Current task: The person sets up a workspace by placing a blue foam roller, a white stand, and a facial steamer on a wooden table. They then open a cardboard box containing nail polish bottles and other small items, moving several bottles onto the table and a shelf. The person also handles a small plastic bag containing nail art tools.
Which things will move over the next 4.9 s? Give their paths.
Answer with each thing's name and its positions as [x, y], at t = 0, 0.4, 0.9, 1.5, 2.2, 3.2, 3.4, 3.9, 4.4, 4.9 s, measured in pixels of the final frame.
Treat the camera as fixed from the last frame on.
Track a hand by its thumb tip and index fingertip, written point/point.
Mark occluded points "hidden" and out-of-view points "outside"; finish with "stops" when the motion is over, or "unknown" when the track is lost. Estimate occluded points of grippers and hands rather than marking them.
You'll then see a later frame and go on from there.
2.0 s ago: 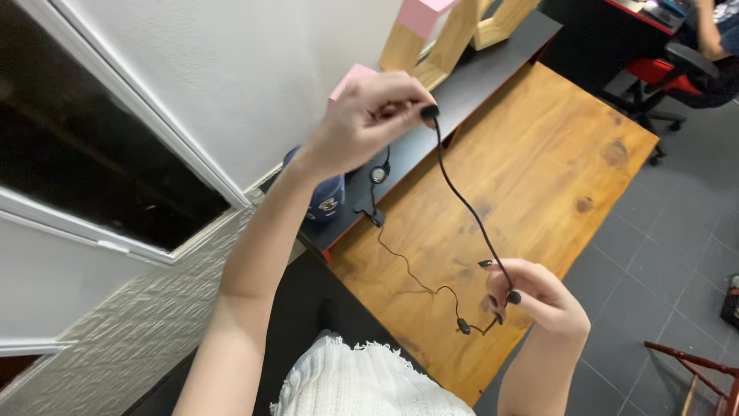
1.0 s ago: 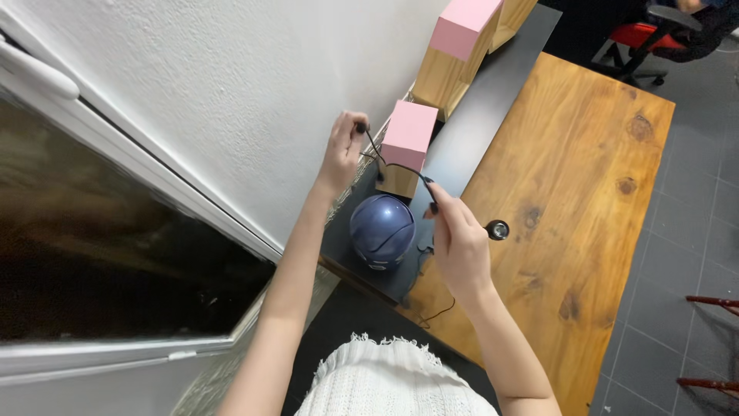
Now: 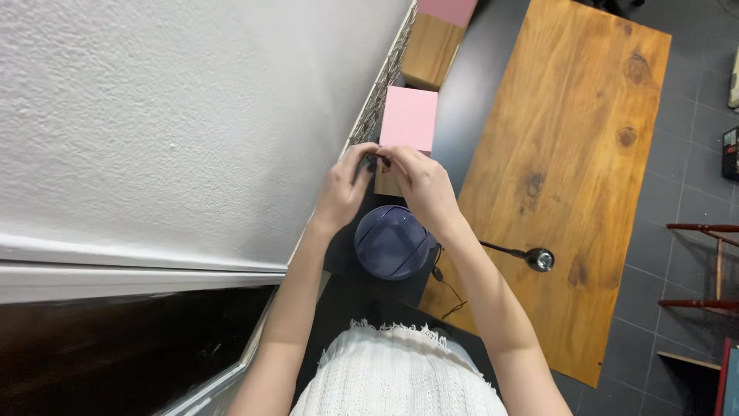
thin black lamp cord: [379, 155] [364, 131] [365, 152] [381, 173] [388, 170] [413, 184] [406, 185] [373, 191] [348, 186] [348, 186]
black gooseneck clip lamp: [499, 248] [499, 248] [499, 248] [499, 248] [499, 248] [499, 248] [499, 248] [499, 248] [495, 251] [518, 255]
left hand: [364, 167]/[377, 159] [338, 136]/[348, 131] [341, 162]/[354, 155] [334, 167]/[344, 158] [343, 157]/[354, 152] [406, 197]/[421, 175] [391, 186]/[406, 182] [354, 197]/[367, 194] [367, 227]/[379, 218] [493, 262]/[503, 234]
right hand: [393, 164]/[380, 156] [384, 139]/[372, 135] [387, 159]/[375, 150] [410, 201]/[409, 199] [426, 204]/[418, 195] [426, 193]/[417, 183] [422, 200]/[425, 181] [450, 268]/[444, 252] [484, 259]/[499, 256] [511, 253]/[515, 250]

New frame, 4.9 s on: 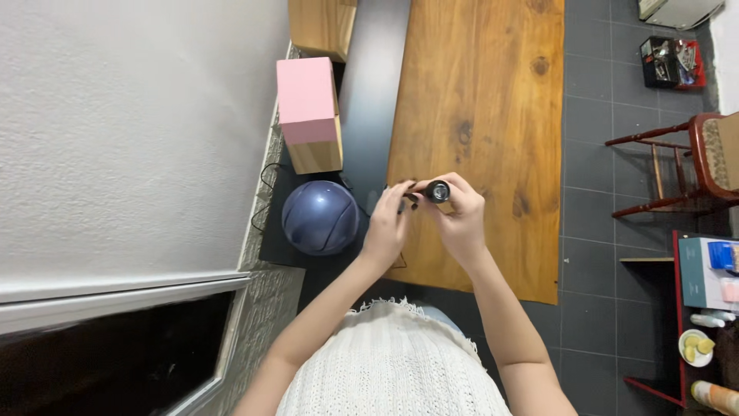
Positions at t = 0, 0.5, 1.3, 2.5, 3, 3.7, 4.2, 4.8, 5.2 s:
black gooseneck clip lamp: [417, 191] [443, 187] [450, 182] [427, 181] [421, 182] [402, 169] stops
left hand: [411, 206]/[412, 177] [416, 192]/[421, 195] [417, 190]/[420, 191] [408, 183]/[411, 190] [400, 207]/[395, 189] [393, 320]/[401, 323] outside outside outside
right hand: [409, 191]/[412, 187] [454, 181]/[447, 179] [474, 177]/[474, 164] [453, 204]/[452, 192] [491, 216]/[487, 207] [463, 259]/[457, 265] outside outside outside

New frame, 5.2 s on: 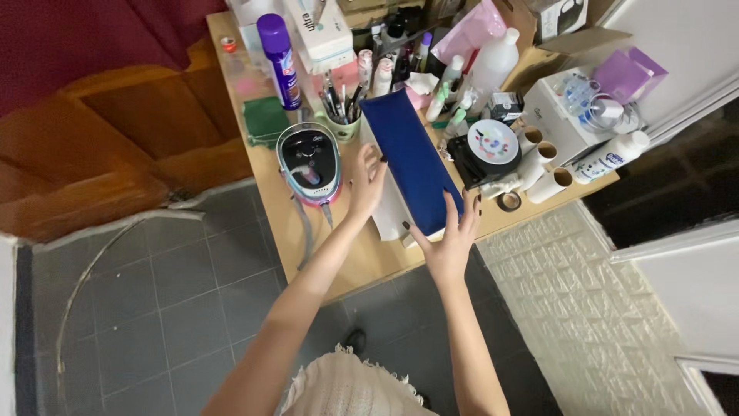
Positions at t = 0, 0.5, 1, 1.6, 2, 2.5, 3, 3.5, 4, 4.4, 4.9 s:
blue padded armrest with white legs: [412, 159] [406, 155] [416, 149] [518, 232] outside outside outside outside outside outside outside
left hand: [384, 160]/[369, 146] [393, 131]/[383, 141] [405, 127]/[386, 129] [502, 210]/[479, 190] outside/[618, 389] outside outside outside outside outside outside
right hand: [406, 229]/[441, 196] [405, 220]/[434, 183] [411, 223]/[445, 186] [489, 338]/[553, 311] outside outside outside outside outside outside outside

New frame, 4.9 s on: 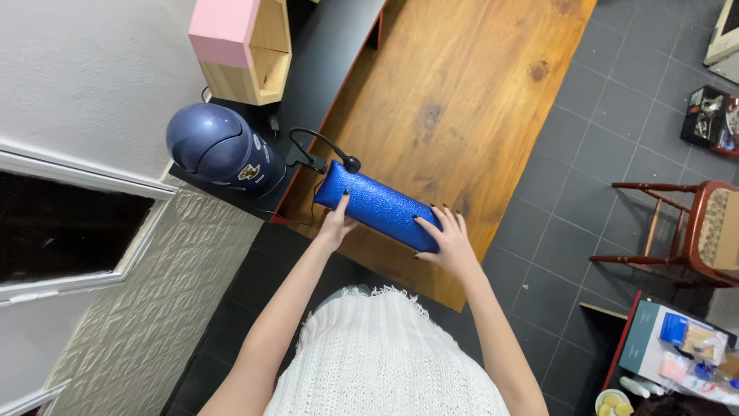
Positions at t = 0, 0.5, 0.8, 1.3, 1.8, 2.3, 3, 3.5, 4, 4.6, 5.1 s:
left hand: [345, 191]/[347, 204] [305, 169]/[286, 150] [299, 139]/[301, 115] [298, 136]/[307, 125] [293, 130]/[299, 114] [339, 206]/[336, 187] [370, 224]/[368, 197] [347, 257]/[352, 242] [346, 394]/[345, 382] outside outside
right hand: [421, 256]/[416, 218] [376, 169]/[364, 158] [360, 171]/[347, 158] [350, 180]/[341, 168] [340, 175]/[332, 160] [417, 241]/[436, 208] [429, 256]/[447, 218] [447, 256]/[453, 240] [389, 328]/[381, 332] outside outside

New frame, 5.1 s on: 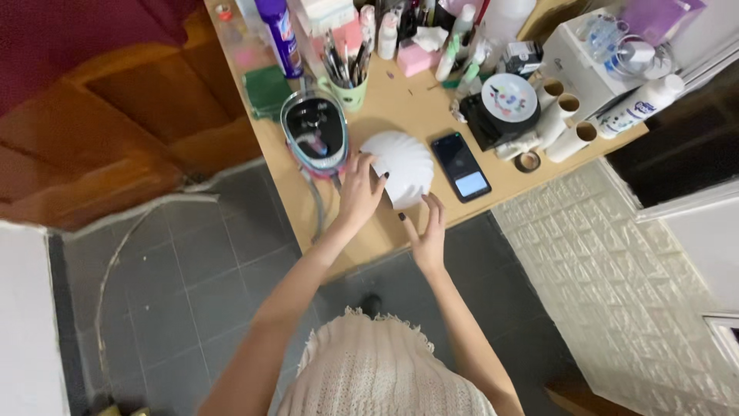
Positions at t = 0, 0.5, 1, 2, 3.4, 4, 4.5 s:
white shell-shaped nail lamp: [397, 168] [400, 167] [423, 187] outside outside outside outside
left hand: [384, 180]/[376, 163] [397, 142]/[381, 135] [418, 166]/[401, 153] outside outside outside outside
right hand: [402, 219]/[420, 199] [378, 189]/[421, 162] [406, 216]/[452, 187] outside outside outside outside

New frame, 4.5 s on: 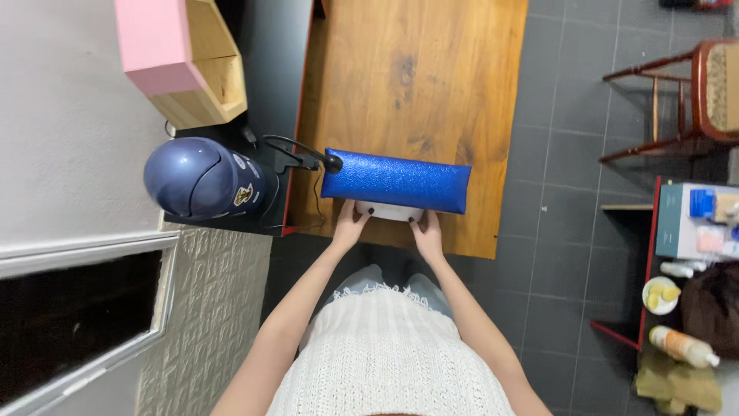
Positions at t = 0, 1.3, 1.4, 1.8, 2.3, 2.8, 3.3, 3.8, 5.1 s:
white shell-shaped nail lamp: [390, 210] [380, 191] stops
black-topped oval machine with handle and cord: outside outside outside outside outside outside outside outside [668, 318]
left hand: [370, 211]/[357, 193] outside outside outside outside outside outside outside [653, 342]/[616, 322]
right hand: [410, 221]/[425, 204] outside outside outside outside outside outside outside [733, 336]/[719, 296]

